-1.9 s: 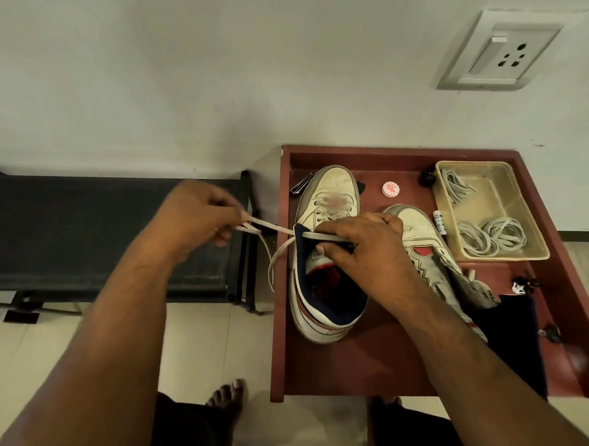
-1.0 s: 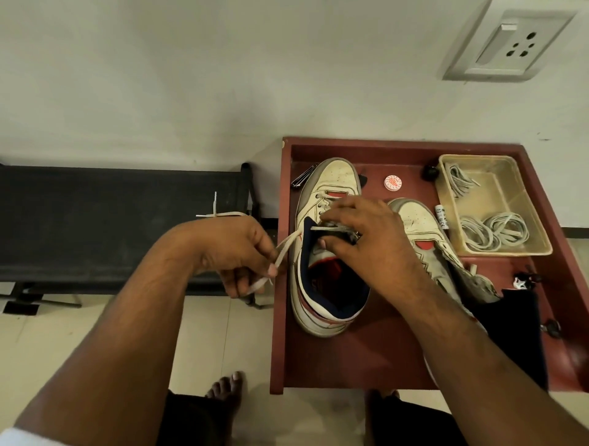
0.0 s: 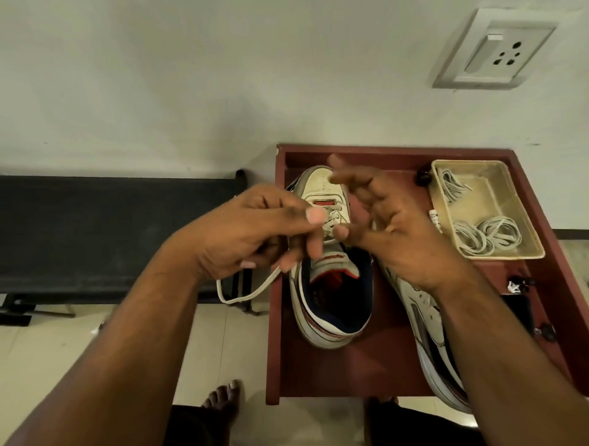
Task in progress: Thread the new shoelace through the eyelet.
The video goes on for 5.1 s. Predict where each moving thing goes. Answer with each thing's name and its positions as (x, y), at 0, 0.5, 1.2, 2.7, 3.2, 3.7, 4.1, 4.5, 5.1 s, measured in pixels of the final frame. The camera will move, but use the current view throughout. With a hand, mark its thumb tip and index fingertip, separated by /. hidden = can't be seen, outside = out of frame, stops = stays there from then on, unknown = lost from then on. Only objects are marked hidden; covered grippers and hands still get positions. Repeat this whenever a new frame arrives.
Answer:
long white shoelace: (299, 241) (299, 218) (331, 224) (341, 245) (338, 244) (338, 242) (339, 240) (351, 243) (348, 241)
left hand: (321, 212)/(319, 249) (244, 173)/(253, 175) (331, 220)/(332, 213) (351, 249)/(350, 245) (350, 255)/(351, 251) (357, 251)/(352, 243) (348, 247)/(347, 241) (340, 253)/(343, 209) (340, 246)/(334, 189)
right hand: (332, 232)/(326, 187) (399, 194)/(390, 173) (366, 214)/(363, 197) (376, 241)/(377, 224) (372, 242)/(374, 227) (366, 243)/(366, 226) (370, 242)/(365, 231) (415, 243)/(408, 227) (441, 242)/(447, 248)

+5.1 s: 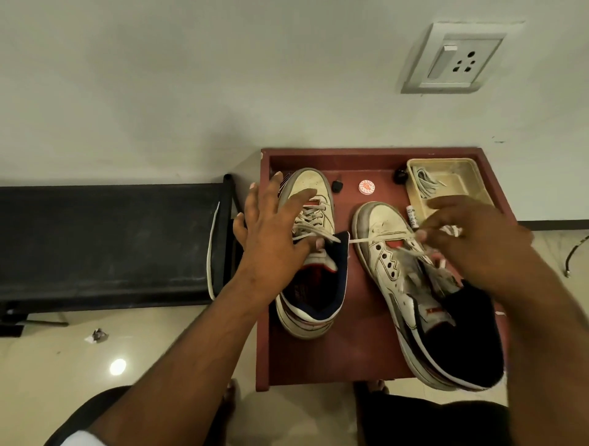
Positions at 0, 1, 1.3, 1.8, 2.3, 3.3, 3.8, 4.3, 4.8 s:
white sneaker with navy lining: (311, 254) (308, 255) (308, 255) (308, 255) (305, 253) (302, 262) stops
long white shoelace: (327, 235) (320, 233) (317, 235) (311, 232) (305, 229) (201, 199) hidden hidden hidden
left hand: (321, 240)/(313, 188) (295, 239)/(287, 193) (275, 207)/(270, 233) (271, 222)/(283, 232) (256, 212)/(268, 223) unknown
right hand: (410, 233)/(414, 237) (374, 244)/(367, 242) (362, 231)/(366, 251) (342, 235)/(354, 249) (348, 225)/(351, 236) unknown

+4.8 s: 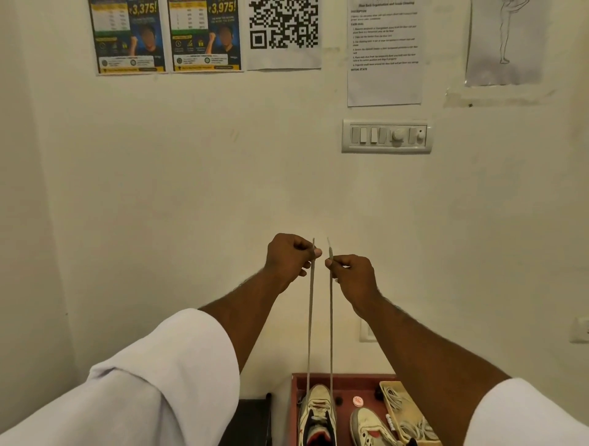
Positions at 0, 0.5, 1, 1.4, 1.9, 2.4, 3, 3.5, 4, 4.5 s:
long white shoelace: (312, 322) (318, 316) (319, 313) (320, 373) (324, 401) (328, 410) (325, 409) (318, 410) stops
left hand: (318, 252)/(314, 253) (326, 247)/(324, 248) (326, 245)/(324, 246) (319, 357)/(324, 359) (313, 405)/(315, 400) (313, 415)/(319, 411) (321, 414)/(319, 418) (293, 407)/(289, 406) (308, 416)/(308, 410) (260, 418)/(251, 413)
right hand: (327, 261)/(323, 262) (324, 255)/(323, 266) (323, 252)/(317, 259) (320, 332)/(315, 338) (332, 400)/(329, 388) (329, 399)/(331, 390) (330, 397)/(326, 397) (361, 414)/(348, 390) (345, 417)/(338, 417) (369, 405)/(368, 387)

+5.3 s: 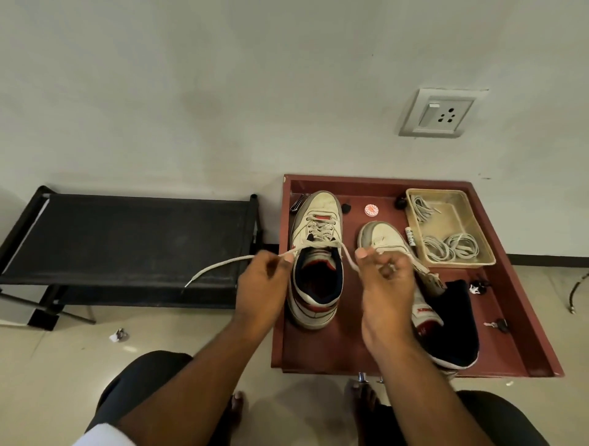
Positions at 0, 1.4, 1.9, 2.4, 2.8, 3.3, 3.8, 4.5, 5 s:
long white shoelace: (318, 243) (318, 236) (319, 235) (320, 236) (319, 241) (322, 241) (380, 142) (418, 89) (437, 67)
left hand: (287, 252)/(286, 254) (291, 241)/(297, 238) (295, 234)/(303, 231) (293, 228)/(297, 230) (271, 238)/(276, 237) (269, 128)/(277, 135) outside unknown
right hand: (358, 253)/(372, 257) (350, 246)/(375, 223) (350, 239)/(354, 236) (358, 229)/(350, 229) (374, 235)/(368, 232) (381, 156)/(366, 157) unknown

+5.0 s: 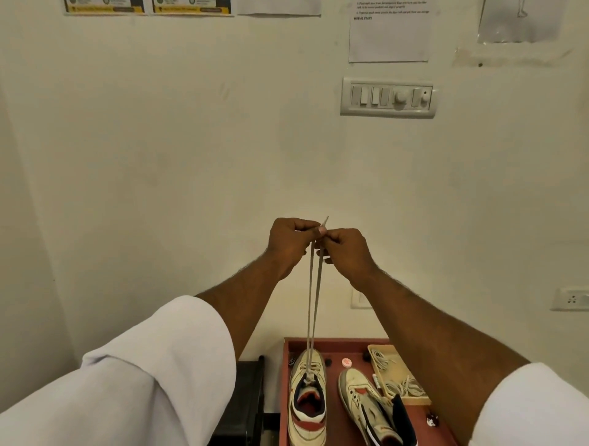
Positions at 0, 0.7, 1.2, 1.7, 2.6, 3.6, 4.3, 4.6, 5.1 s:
long white shoelace: (314, 294) (318, 357) (312, 363) (308, 367) (307, 376) (306, 377) (309, 366) stops
left hand: (323, 229)/(324, 228) (270, 323)/(264, 307) (313, 369)/(310, 366) (299, 373)/(303, 362) (284, 382)/(277, 385) (276, 352)/(282, 352) (307, 370)/(302, 354) (306, 372)/(305, 358) (311, 376)/(312, 350)
right hand: (323, 235)/(313, 243) (333, 338)/(329, 346) (327, 388)/(324, 371) (327, 387)/(315, 367) (351, 375)/(342, 376) (333, 350)/(333, 358) (311, 373)/(309, 347) (311, 377)/(306, 356) (311, 375)/(312, 369)

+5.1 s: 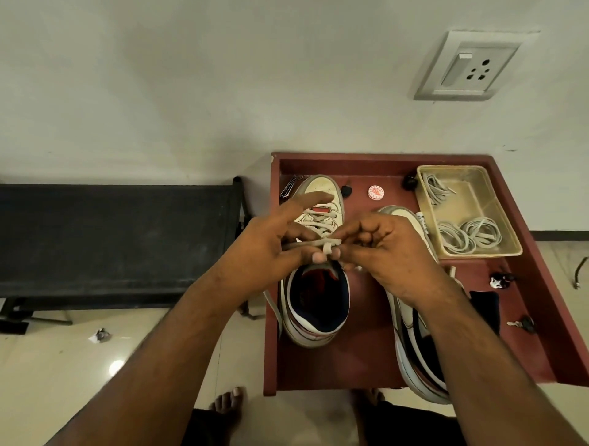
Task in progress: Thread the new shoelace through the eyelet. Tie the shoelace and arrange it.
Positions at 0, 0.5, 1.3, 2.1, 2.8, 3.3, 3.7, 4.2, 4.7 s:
white sneaker with navy lining: (315, 263) (315, 263) (315, 263) (315, 263) (313, 251) (305, 246) stops
long white shoelace: (324, 243) (312, 237) (324, 259) (329, 251) (325, 245) stops
white sneaker with navy lining: (421, 306) (421, 306) (421, 306) (421, 306) (434, 323) (421, 313) (401, 306) (405, 312) outside
small bundled white shoelace: (437, 188) (437, 188) (437, 188) (437, 188) (437, 188) (437, 188) (433, 188) (451, 174) (546, 316)
left hand: (328, 255)/(334, 203) (291, 206)/(301, 212) (323, 279)/(297, 289) (273, 264)/(257, 277) (354, 321)/(346, 267) (428, 261)/(429, 232) (413, 252)/(405, 221) (418, 265)/(408, 229) (500, 334)/(505, 271)
right hand: (327, 250)/(330, 243) (330, 245)/(336, 251) (346, 253)/(358, 243) (406, 237)/(422, 229) (469, 323)/(468, 275) (490, 269)/(483, 255) (452, 200)/(440, 186) (458, 187)/(454, 180) outside/(576, 380)

